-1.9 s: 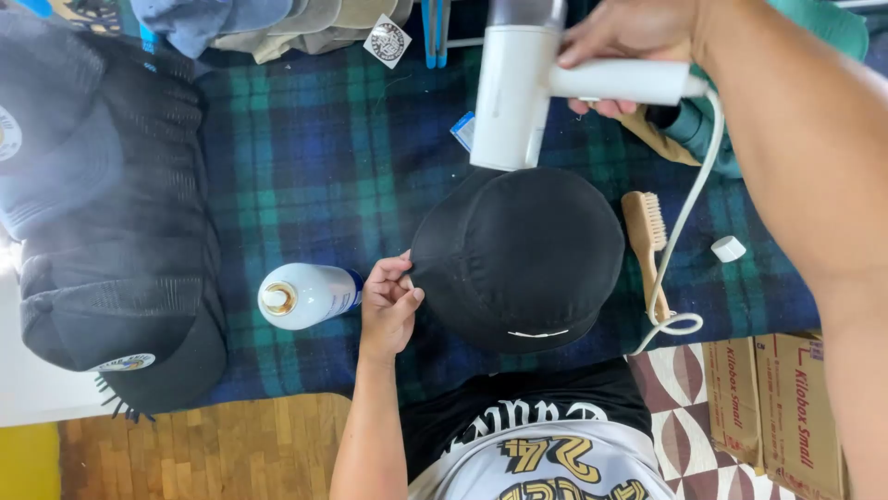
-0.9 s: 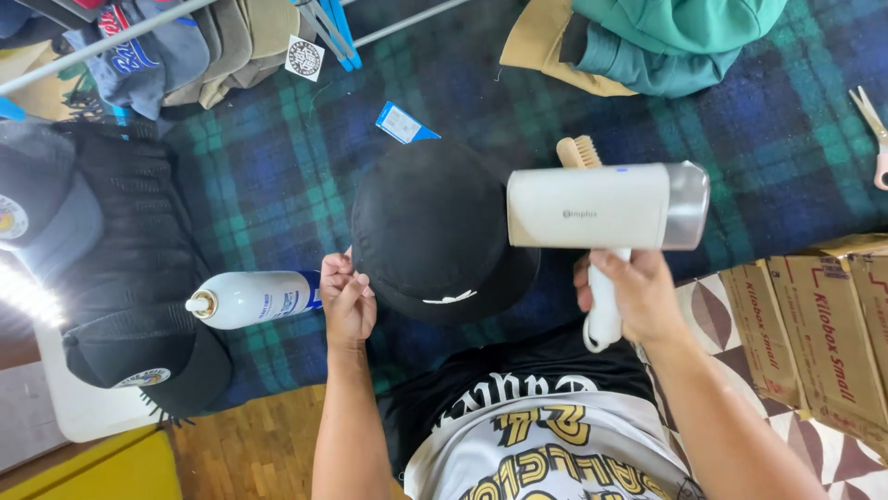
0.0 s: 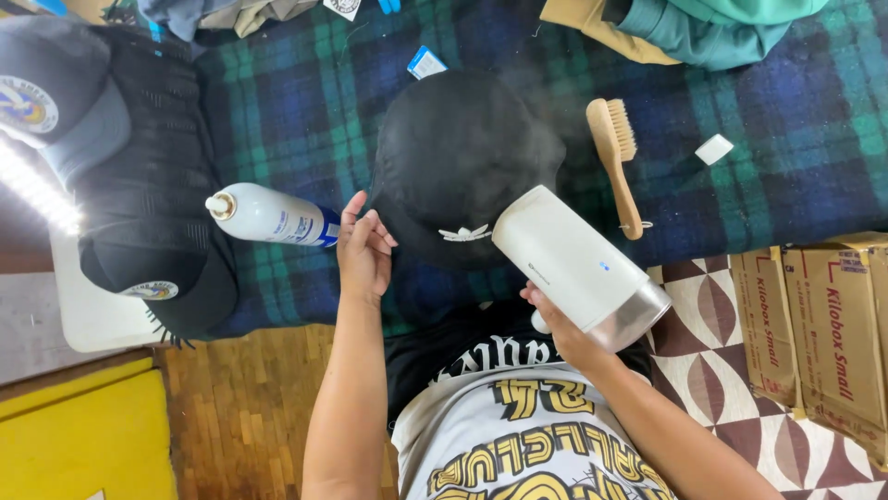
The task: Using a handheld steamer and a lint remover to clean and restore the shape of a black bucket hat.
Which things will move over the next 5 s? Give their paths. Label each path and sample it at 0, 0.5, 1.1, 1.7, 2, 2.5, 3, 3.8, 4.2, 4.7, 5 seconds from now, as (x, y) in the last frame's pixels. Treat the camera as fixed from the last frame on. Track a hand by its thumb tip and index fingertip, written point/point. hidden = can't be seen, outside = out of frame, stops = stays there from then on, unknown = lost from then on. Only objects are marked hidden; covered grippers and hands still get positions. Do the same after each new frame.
white handheld steamer: (572, 264) (576, 267) (606, 226) (654, 181) (632, 185) (580, 282) (456, 306) (290, 229) (288, 225) (274, 208) (280, 212)
black bucket hat: (462, 169) (463, 165) (463, 165) (465, 165) (461, 167) (456, 168) (439, 173) (316, 230) (316, 230) (316, 230) (378, 214)
white and blue spray can: (275, 217) (275, 217) (275, 217) (275, 217) (275, 217) (275, 217) (275, 217) (275, 217) (240, 197) (225, 191) (225, 191)
steamer water tank: (631, 317) (637, 304) (682, 230) (749, 196) (721, 197) (636, 342) (470, 370) (263, 236) (261, 230) (245, 209) (250, 213)
left hand: (376, 218)/(364, 201) (392, 232)/(398, 233) (402, 249)/(411, 244) (539, 269)/(550, 230) (533, 280)/(540, 269) (378, 236)/(386, 218) (373, 197)/(359, 181) (321, 259)/(300, 273) (285, 216)/(246, 206) (291, 272)/(284, 267) (408, 250)/(408, 233)
right hand: (531, 289)/(522, 284) (544, 298)/(550, 320) (587, 266)/(594, 263) (614, 221)/(622, 217) (602, 231)/(608, 227) (555, 317)/(572, 294) (483, 372)/(489, 325) (317, 253)/(353, 218) (309, 244)/(352, 213) (300, 212)/(328, 203) (297, 222)/(337, 205)

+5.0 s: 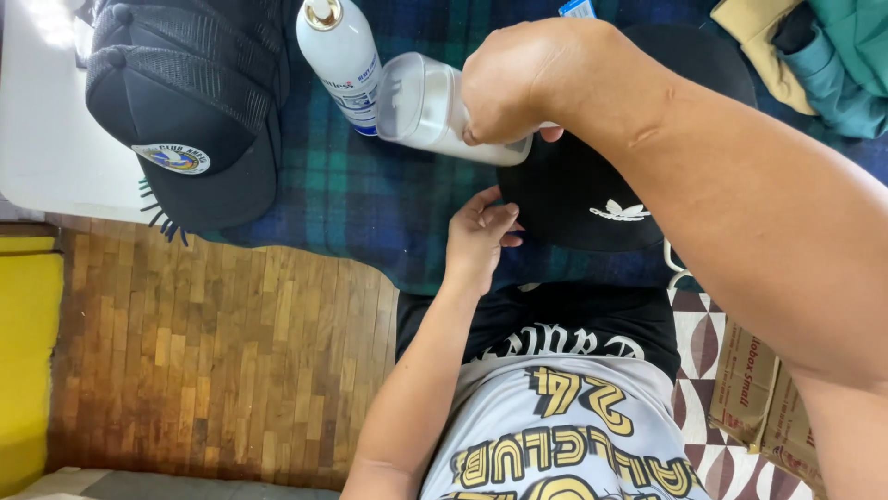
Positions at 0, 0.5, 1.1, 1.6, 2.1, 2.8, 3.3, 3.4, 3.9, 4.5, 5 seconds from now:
white handheld steamer: (444, 111) (451, 102) (442, 113) (443, 91) (444, 81) (445, 93) (492, 15) (512, 13) (509, 16) (529, 2) (476, 49)
black bucket hat: (610, 156) (624, 148) (607, 130) (601, 128) (598, 124) (602, 121) (602, 69) (600, 76) (610, 83) (604, 69) (599, 68)
steamer water tank: (408, 99) (417, 90) (406, 103) (409, 83) (409, 73) (411, 86) outside outside outside outside (437, 12)
left hand: (514, 206)/(501, 188) (513, 211)/(505, 192) (513, 213)/(503, 205) (515, 217)/(507, 211) (497, 253)/(513, 213) (498, 259)/(518, 216) (463, 158)/(509, 149) (469, 145)/(501, 145) (513, 145)/(504, 157) (514, 124)/(490, 146) (447, 174)/(507, 169)
right hand: (466, 131)/(512, 128) (479, 118)/(515, 121) (463, 129)/(518, 133) (474, 97)/(515, 115) (499, 81)/(524, 100) (485, 91)/(526, 111) (513, 35)/(594, 39) (530, 8)/outside (536, 17)/outside (545, 3)/outside (499, 66)/(593, 67)

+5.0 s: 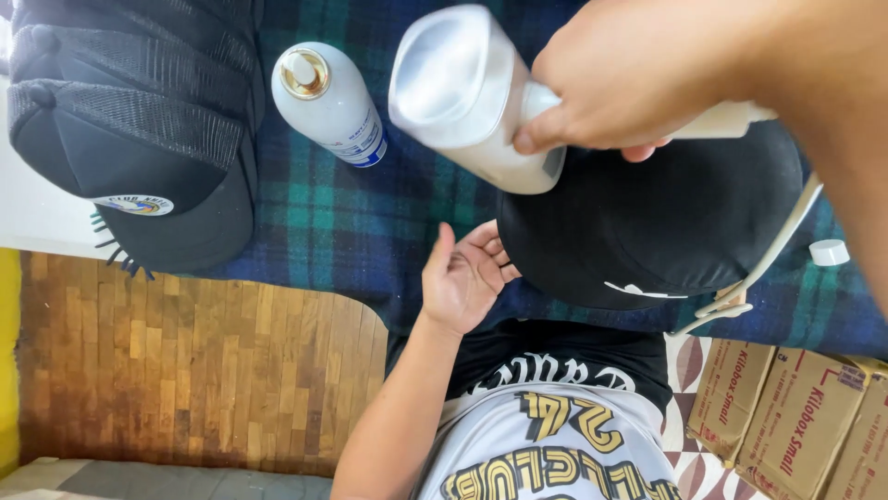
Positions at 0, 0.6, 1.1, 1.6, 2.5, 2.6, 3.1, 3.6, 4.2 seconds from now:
white handheld steamer: (493, 122) (456, 161) (456, 165) (460, 160) (455, 151) (454, 159) (444, 167) (456, 167) (479, 142)
black bucket hat: (655, 206) (637, 213) (637, 216) (641, 213) (638, 212) (640, 211) (637, 216) (637, 215) (646, 218)
steamer water tank: (447, 76) (406, 138) (404, 144) (408, 133) (403, 127) (401, 137) (392, 142) (403, 142) (433, 132)
left hand: (446, 223)/(514, 222) (470, 258)/(503, 233) (476, 266)/(505, 244) (472, 269)/(505, 242) (471, 270)/(507, 239) (471, 271)/(507, 238) (475, 271)/(503, 241) stops
right hand: (519, 144)/(632, 160) (469, 179)/(554, 178) (467, 187)/(530, 171) (470, 184)/(513, 149) (464, 168)/(508, 137) (462, 174)/(518, 148) (454, 184)/(525, 166) (464, 185)/(510, 155) (581, 161)/(581, 180)

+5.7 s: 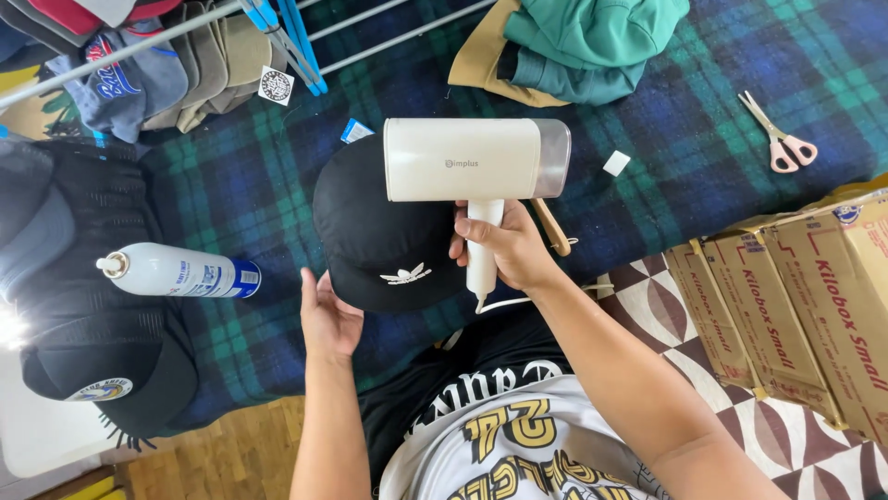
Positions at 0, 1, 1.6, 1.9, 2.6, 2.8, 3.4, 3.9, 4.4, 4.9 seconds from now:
white handheld steamer: (466, 161) (694, 148) (688, 148) (673, 144) (667, 139) (667, 138) (665, 138) (628, 127) (621, 131) (621, 131)
steamer water tank: (552, 158) (749, 176) (746, 171) (730, 166) (735, 158) (733, 158) (728, 160) (744, 150) (728, 195) (699, 195)
left hand: (305, 267)/(342, 259) (367, 333)/(352, 323) (579, 274)/(583, 266) (664, 233)/(658, 203) (696, 181)/(709, 132) (695, 181)/(711, 129) (694, 183)/(705, 132) (665, 176)/(688, 82) (725, 244)/(715, 176) (711, 225)/(697, 168)
right hand: (454, 221)/(455, 206) (664, 175)/(662, 174) (664, 192)/(686, 196) (661, 212)/(666, 199) (701, 178)/(743, 134) (700, 178)/(741, 136) (696, 178)/(737, 138) (707, 166)/(781, 119) (722, 223)/(755, 175) (690, 221)/(711, 192)

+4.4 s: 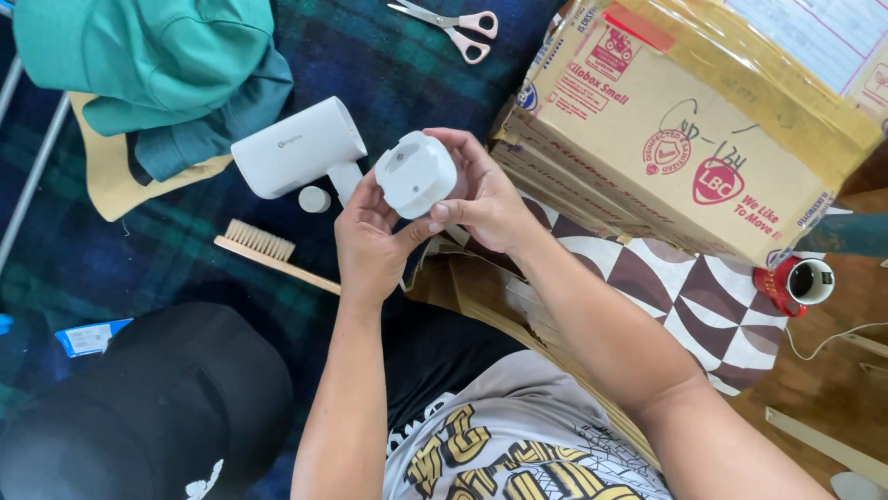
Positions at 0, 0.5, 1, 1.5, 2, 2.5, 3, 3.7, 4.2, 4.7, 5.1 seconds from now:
steamer water tank: (418, 174) (405, 179) (398, 194) (396, 204) (421, 244) (419, 231) (364, 267) (362, 358) (374, 366) (402, 377) (406, 379)
left hand: (451, 224)/(395, 158) (434, 204)/(372, 167) (434, 219)/(368, 189) (432, 227)/(358, 196) (447, 271)/(393, 232) (438, 265)/(379, 223) (402, 304)/(304, 271) (385, 401)/(308, 345) (405, 394)/(339, 371) (421, 406)/(384, 390) (415, 391)/(399, 404)
right hand: (427, 214)/(429, 127) (418, 207)/(425, 150) (417, 222)/(416, 171) (407, 250)/(416, 191) (439, 274)/(446, 188) (436, 256)/(440, 186) (386, 294)/(377, 219) (386, 389)/(356, 307) (383, 387)/(393, 327) (397, 406)/(409, 335) (388, 393)/(404, 336)

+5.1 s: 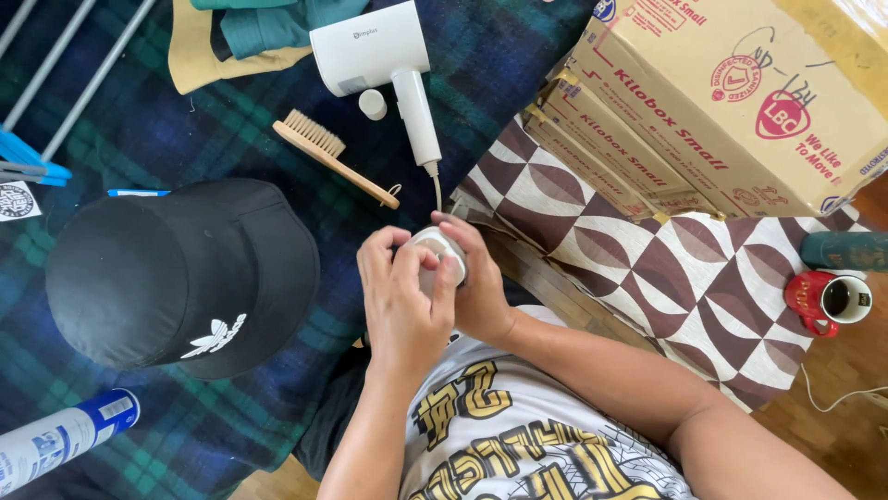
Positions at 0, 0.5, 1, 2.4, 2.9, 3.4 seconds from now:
steamer water tank: (438, 258) (483, 202) (503, 161) (643, 154) (730, 191) (596, 170)
teal water bottle: (846, 251) (846, 251) (846, 251) (846, 251) (846, 251) (876, 269)
left hand: (450, 260)/(431, 274) (497, 206)/(486, 194) (518, 142)/(502, 163) (654, 161)/(655, 152) (751, 207)/(771, 201) (614, 174)/(615, 171)
right hand: (415, 281)/(443, 222) (472, 208)/(511, 162) (476, 183)/(540, 123) (655, 242)/(689, 211) outside outside

